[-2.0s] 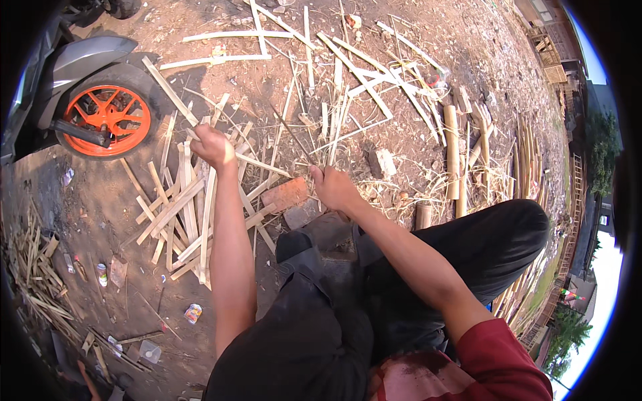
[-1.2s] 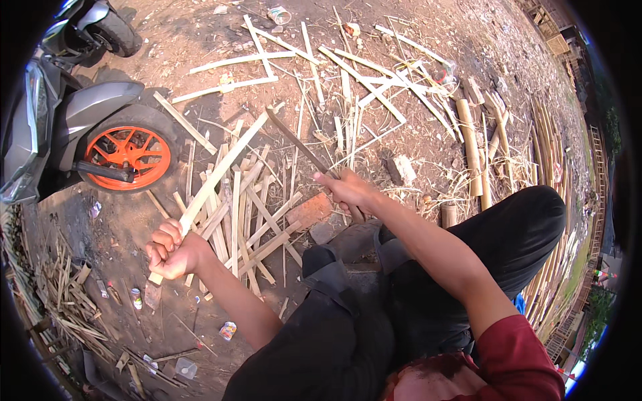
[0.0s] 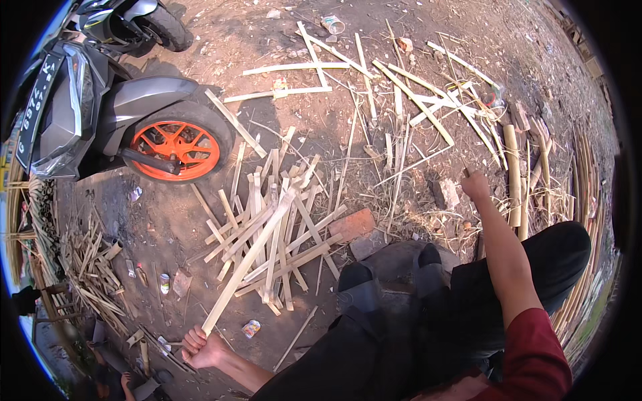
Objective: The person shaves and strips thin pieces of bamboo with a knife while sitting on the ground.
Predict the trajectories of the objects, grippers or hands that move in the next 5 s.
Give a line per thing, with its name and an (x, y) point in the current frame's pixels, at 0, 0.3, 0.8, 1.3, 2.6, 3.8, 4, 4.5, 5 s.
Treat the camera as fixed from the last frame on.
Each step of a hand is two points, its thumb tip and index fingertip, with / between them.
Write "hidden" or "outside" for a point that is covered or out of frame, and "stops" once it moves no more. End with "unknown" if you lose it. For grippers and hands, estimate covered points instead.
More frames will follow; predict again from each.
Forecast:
machete with wooden handle: (466, 171) (353, 132) (361, 141) (360, 156) (281, 216) (352, 95) (343, 106) (315, 129) (337, 110)
long flat bamboo strip: (252, 256) (285, 239) (298, 244) (336, 256) (301, 278) (307, 273) (297, 263) (295, 262) (296, 248)
left hand: (180, 352)/(193, 356) (204, 329)/(217, 334) (231, 347)/(230, 342) (337, 235)/(347, 247) (317, 256)/(311, 259) (296, 263)/(312, 284) (291, 258)/(304, 269) (303, 257)/(302, 258) (292, 253)/(303, 273)
right hand: (453, 179)/(458, 179) (353, 168)/(353, 186) (340, 185)/(348, 184) (348, 199)/(354, 195) (333, 222)/(338, 212) (381, 143)/(390, 142) (351, 158)/(359, 169) (319, 214)/(331, 212) (334, 183)/(346, 185)

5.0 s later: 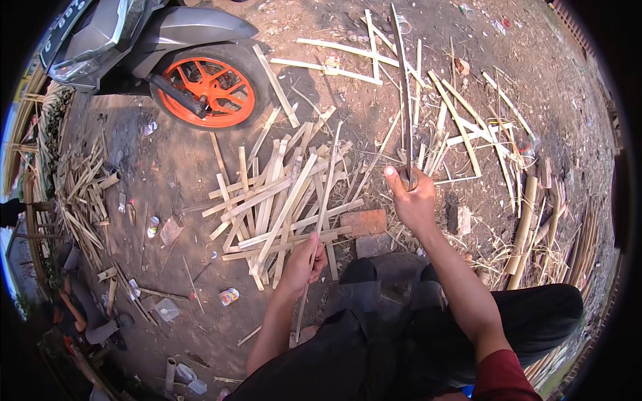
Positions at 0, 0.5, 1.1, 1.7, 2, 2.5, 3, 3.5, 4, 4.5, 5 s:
machete with wooden handle: (406, 105) (325, 191) (342, 178) (360, 142) (349, 197) (340, 180) (462, 138) (346, 122) (304, 163) (369, 99) (362, 143)
long flat bamboo strip: (319, 229) (322, 235) (327, 239) (309, 248) (320, 242) (320, 236) (301, 275) (285, 234) (317, 227) (299, 249) (308, 254)
left hand: (313, 233)/(317, 257) (314, 248)/(322, 273) (313, 247)/(318, 267) (302, 265)/(309, 279) (309, 256)/(312, 266) (312, 255)/(316, 267) (287, 292)/(295, 311) (278, 253)/(305, 277) (301, 244)/(309, 271) (289, 270)/(299, 297) (296, 271)/(306, 298)
right hand: (382, 175)/(389, 181) (384, 201)/(392, 192) (391, 189)/(395, 177) (408, 184)/(415, 179) (389, 201)/(394, 189) (384, 201)/(391, 194) (455, 143)/(462, 149) (364, 179)/(389, 192) (366, 210)/(371, 202) (419, 155)/(427, 153) (411, 161)/(416, 159)

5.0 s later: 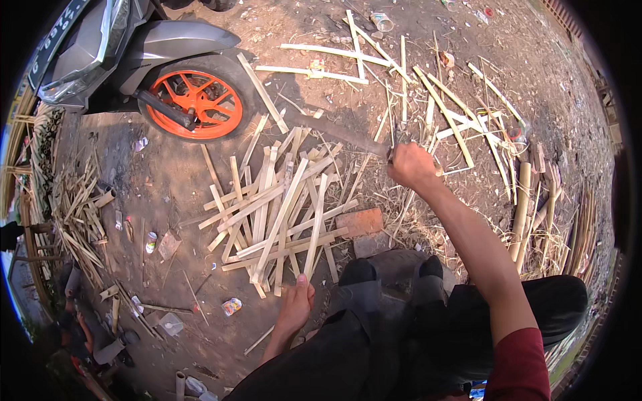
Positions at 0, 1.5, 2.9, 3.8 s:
machete with wooden handle: (359, 141) (299, 240) (439, 98) (292, 272)
long flat bamboo strip: (311, 256) (325, 191) (337, 218) (322, 221)
left hand: (300, 274)/(311, 300) (316, 251)/(330, 262) (311, 301)/(318, 308) (310, 250)/(332, 271)
right hand: (410, 158)/(414, 155) (357, 252)/(362, 235) (436, 116)/(445, 117) (352, 274)/(354, 255)

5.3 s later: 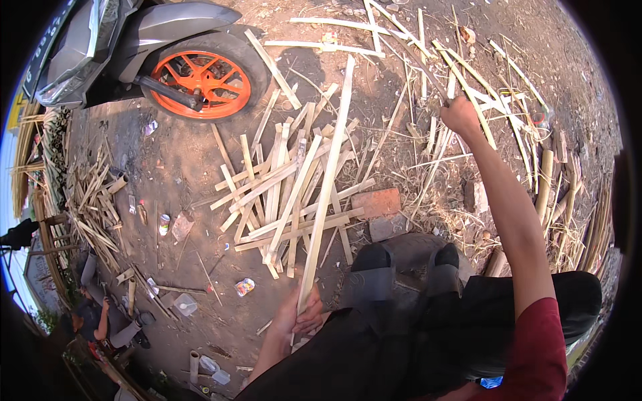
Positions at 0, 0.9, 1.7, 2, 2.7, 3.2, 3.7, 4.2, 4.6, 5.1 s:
machete with wooden handle: (426, 72) (383, 77) (420, 85) (292, 252) (339, 119) (293, 223) (353, 216) (368, 155) (331, 222) (369, 121)
long flat bamboo strip: (325, 195) (297, 207) (290, 203) (323, 169) (322, 175) (267, 222) (350, 200) (271, 173) (339, 177) (318, 203)
left hand: (304, 278)/(313, 299) (294, 263)/(309, 278) (298, 260)/(310, 274) (326, 255)/(325, 251) (314, 255)/(315, 266) (253, 214)/(294, 216) (328, 243)/(332, 232) (284, 215)/(281, 207) (329, 259)/(321, 264) (324, 254)/(325, 262)
right hand: (443, 110)/(450, 109) (412, 133)/(416, 132) (430, 106)/(437, 108) (360, 241)/(365, 224) (347, 180)/(354, 187) (348, 191)/(341, 176) (372, 189)/(360, 178) (412, 180)/(414, 169) (388, 204)/(394, 190) (406, 167)/(415, 164)

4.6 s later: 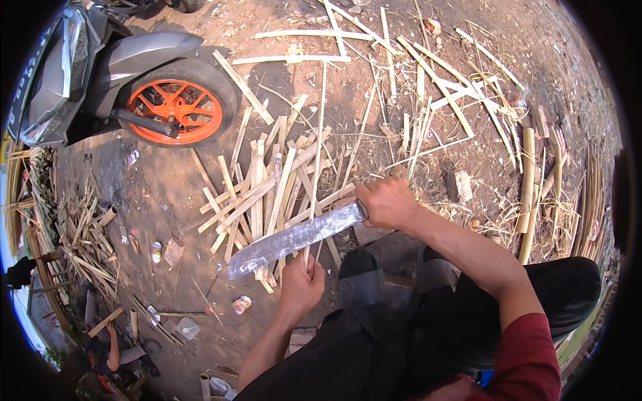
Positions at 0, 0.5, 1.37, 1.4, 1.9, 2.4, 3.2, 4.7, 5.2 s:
machete with wooden handle: (313, 231) (339, 126) (313, 137) (304, 172) (381, 100) (292, 265) (307, 227) (283, 242) (349, 104)
long flat bamboo strip: (315, 185) (297, 214) (300, 196) (301, 197) (305, 215) (311, 203) (313, 215) (305, 239) (280, 263)
left hand: (316, 267)/(308, 273) (309, 264)/(311, 272) (296, 269)/(306, 281) (298, 267)/(307, 279) (295, 311)/(297, 318) (303, 298)/(316, 317) (299, 316)/(307, 335) (298, 253)/(312, 270) (278, 285)/(294, 298)
right hand: (368, 206)/(372, 192) (382, 166)/(390, 163) (376, 167)/(381, 161) (370, 185)/(375, 175) (403, 120)/(411, 117) (354, 235)/(353, 219) (367, 211)/(373, 196) (346, 236)/(350, 219) (393, 150)/(397, 144)

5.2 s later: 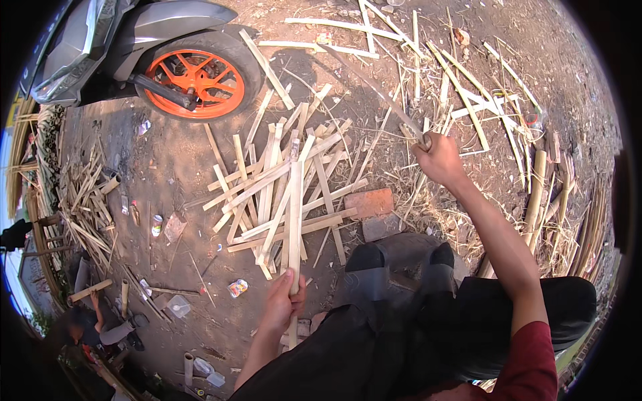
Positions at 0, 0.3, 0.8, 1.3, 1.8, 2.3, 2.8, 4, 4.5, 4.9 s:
machete with wooden handle: (386, 98) (291, 240) (346, 133) (438, 99) (298, 243) (361, 97) (302, 249) (366, 90) (327, 172) (400, 104)
long flat bamboo strip: (295, 246) (317, 220) (301, 231) (291, 246) (333, 220) (329, 237) (329, 214) (326, 194) (315, 205) (302, 195)
left hand: (289, 269)/(303, 284) (307, 255)/(322, 267) (298, 265)/(307, 273) (294, 279)/(300, 284) (325, 252)/(336, 259) (310, 275)/(319, 290) (315, 245)/(322, 263) (323, 260)/(326, 272) (312, 266)/(306, 272) (301, 268)/(311, 269)
right hand: (422, 151)/(426, 146) (362, 230)/(367, 212) (401, 174)/(407, 169) (433, 119)/(440, 122) (369, 240)/(370, 220) (412, 137)/(418, 135) (373, 224)/(375, 208) (368, 154)/(376, 161) (388, 182)/(392, 175) (430, 145)/(436, 146)

